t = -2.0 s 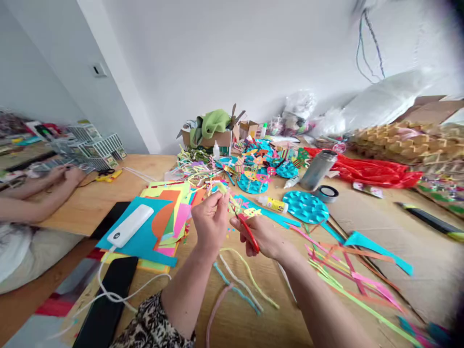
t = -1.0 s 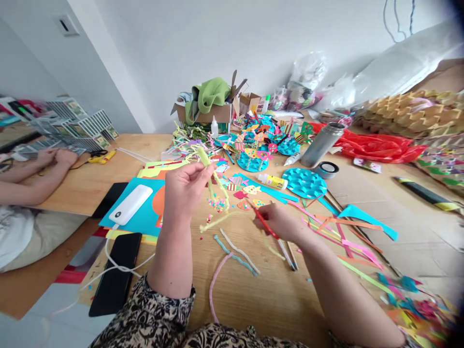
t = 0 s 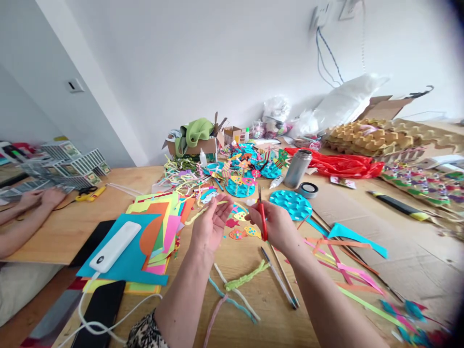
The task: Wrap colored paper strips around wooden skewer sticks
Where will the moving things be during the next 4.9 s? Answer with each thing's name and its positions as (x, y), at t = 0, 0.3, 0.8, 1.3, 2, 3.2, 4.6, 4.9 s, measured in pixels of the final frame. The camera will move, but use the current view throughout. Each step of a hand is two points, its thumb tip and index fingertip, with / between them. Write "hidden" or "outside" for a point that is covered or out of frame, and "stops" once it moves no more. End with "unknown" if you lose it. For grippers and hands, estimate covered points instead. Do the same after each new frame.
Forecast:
red-handled scissors: (262, 215) (267, 208) (278, 206) (263, 219) (260, 220) (264, 231) (266, 221) (254, 222)
pale yellow strip: (214, 203) (229, 209) (241, 220) (240, 237) (240, 240) (247, 234) (241, 253) (223, 223)
left hand: (218, 197)/(223, 195) (230, 203)/(233, 201) (221, 201)/(222, 199) (227, 206)/(227, 206) (234, 214)/(236, 215) (253, 241)/(252, 255) (247, 224)/(250, 233) (213, 198)/(214, 196)
right hand: (248, 211)/(250, 219) (252, 200)/(249, 207) (260, 198)/(261, 208) (243, 220)/(254, 231) (245, 224)/(251, 228) (248, 235)/(254, 241) (247, 221)/(250, 224) (232, 225)/(244, 222)

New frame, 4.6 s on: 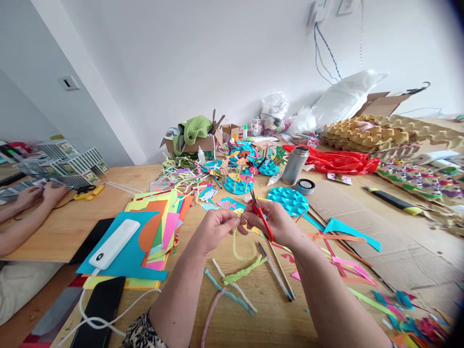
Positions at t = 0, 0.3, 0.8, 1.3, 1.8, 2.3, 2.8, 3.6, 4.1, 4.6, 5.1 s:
red-handled scissors: (262, 217) (250, 217) (226, 234) (226, 249) (227, 247) (229, 248) (248, 230) (299, 271) (295, 253) (287, 243) (285, 242)
pale yellow strip: (236, 246) (221, 217) (206, 219) (199, 221) (213, 217) (209, 203) (199, 230) (217, 273) hidden hidden hidden
short pale yellow strip piece: hidden hidden hidden hidden hidden hidden (158, 226) hidden hidden hidden (195, 274)
left hand: (243, 219)/(247, 228) (210, 195)/(211, 193) (189, 190)/(192, 190) (185, 192)/(191, 197) (213, 202)/(220, 203) (212, 205)/(220, 205) (186, 191)/(190, 190) (241, 235)/(238, 246) (237, 260)/(233, 264) (240, 263)/(238, 265) (230, 284)/(234, 290)
right hand: (243, 217)/(247, 220) (229, 221)/(241, 217) (207, 234)/(218, 235) (205, 244)/(226, 264) (206, 240)/(224, 264) (207, 238)/(225, 264) (224, 226)/(234, 233) (294, 269)/(304, 279) (296, 253)/(303, 257) (289, 243)/(295, 246) (287, 240)/(293, 243)

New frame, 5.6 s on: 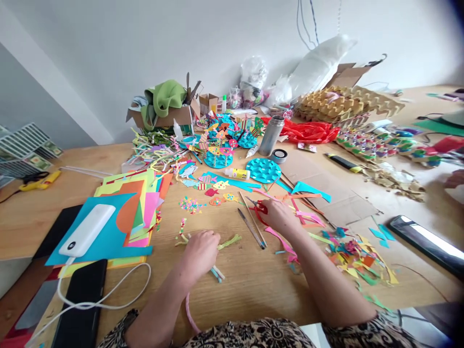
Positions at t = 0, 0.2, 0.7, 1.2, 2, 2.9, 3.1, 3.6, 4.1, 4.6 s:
red-handled scissors: (260, 208) (269, 203) (265, 199) (258, 207) (248, 220) (265, 221) (264, 222) (268, 223) stops
wooden skewer stick: (252, 218) (252, 218) (252, 218) (252, 218) (252, 218) (252, 218) (252, 218) (252, 218) (249, 233) (251, 243)
left hand: (215, 249)/(218, 249) (215, 249)/(218, 250) (215, 249)/(218, 249) (215, 249)/(217, 249) (213, 249)/(216, 250) (210, 251)/(214, 252) (210, 251)/(213, 253) (212, 250)/(213, 249) (211, 248)/(212, 252) (200, 227)/(205, 229)
right hand: (260, 208)/(262, 211) (271, 205)/(273, 208) (266, 202)/(262, 199) (259, 208)/(259, 211) (253, 220)/(254, 227) (266, 220)/(271, 222) (264, 221)/(271, 222) (249, 227)/(253, 231) (247, 225)/(252, 228) (251, 229)/(254, 235)

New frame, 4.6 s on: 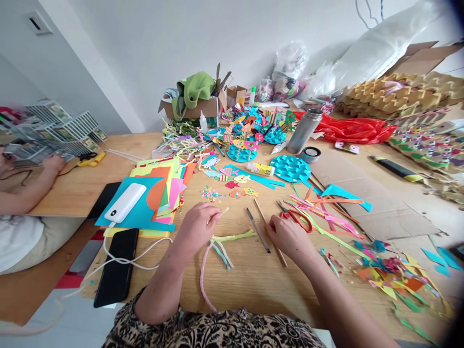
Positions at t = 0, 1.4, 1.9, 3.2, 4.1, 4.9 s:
pale yellow strip: (221, 213) (253, 201) (315, 176) (275, 132) (255, 163) (240, 155)
wooden skewer stick: (270, 232) (270, 232) (270, 232) (235, 152) (237, 164) (237, 152)
left hand: (220, 213)/(225, 217) (236, 207)/(237, 205) (245, 209)/(252, 214) (240, 164)/(241, 152) (242, 166)/(244, 157) (235, 162)/(236, 152)
right hand: (271, 225)/(273, 231) (277, 186)/(278, 194) (320, 166)/(321, 186) (277, 130)/(270, 132) (265, 130)/(243, 141) (238, 154)/(242, 164)

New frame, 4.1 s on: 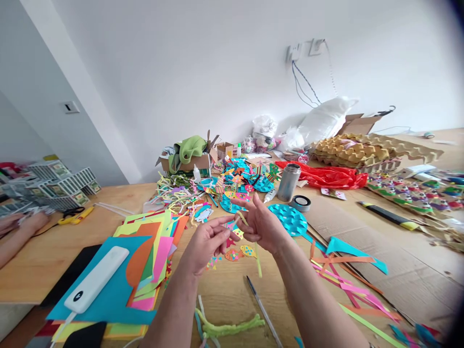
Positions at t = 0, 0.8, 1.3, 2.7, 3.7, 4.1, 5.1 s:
pale yellow strip: (246, 225) (230, 217) (230, 218) (232, 216) (228, 223) (227, 222) (233, 239)
wooden skewer stick: (226, 232) (225, 218) (225, 218) (228, 208) hidden hidden hidden
left hand: (233, 230)/(235, 217) (225, 226)/(227, 212) (225, 226)/(227, 212) (225, 224)/(233, 213) (226, 223)/(224, 223) (226, 222)/(224, 224) (222, 220)/(222, 225)
right hand: (251, 192)/(232, 201) (227, 218)/(233, 227) (227, 217)/(230, 226) (230, 216)/(233, 225) (226, 222)/(229, 234) (225, 224)/(230, 235) (230, 227)/(220, 231)

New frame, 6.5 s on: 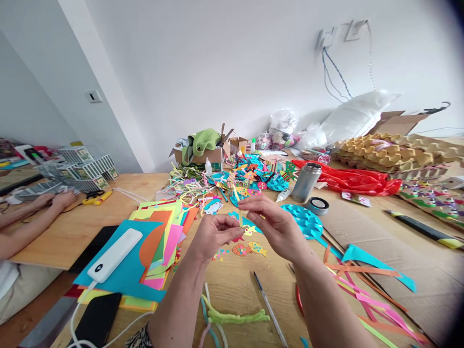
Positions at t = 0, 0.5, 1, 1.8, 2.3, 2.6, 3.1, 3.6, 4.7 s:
pale yellow strip: (239, 205) (243, 234) (235, 216) (239, 214) (243, 218) (245, 232) (236, 219) (232, 217) (233, 216)
wooden skewer stick: hidden hidden (219, 266) (232, 250) (250, 253) (256, 241) (266, 221) (275, 201) (284, 201)
left hand: (247, 230)/(240, 232) (235, 216)/(230, 224) (234, 211)/(233, 211) (233, 210)/(232, 208) (238, 213)/(238, 213) (242, 235)/(247, 236) (233, 220)/(238, 222) (231, 212)/(232, 216) (230, 211)/(230, 226)
right hand: (250, 215)/(239, 211) (239, 219)/(239, 226) (237, 217)/(236, 223) (234, 223)/(241, 229) (239, 223)/(242, 233) (248, 237)/(251, 245) (242, 218)/(242, 227) (235, 216)/(235, 226) (234, 218)/(233, 224)

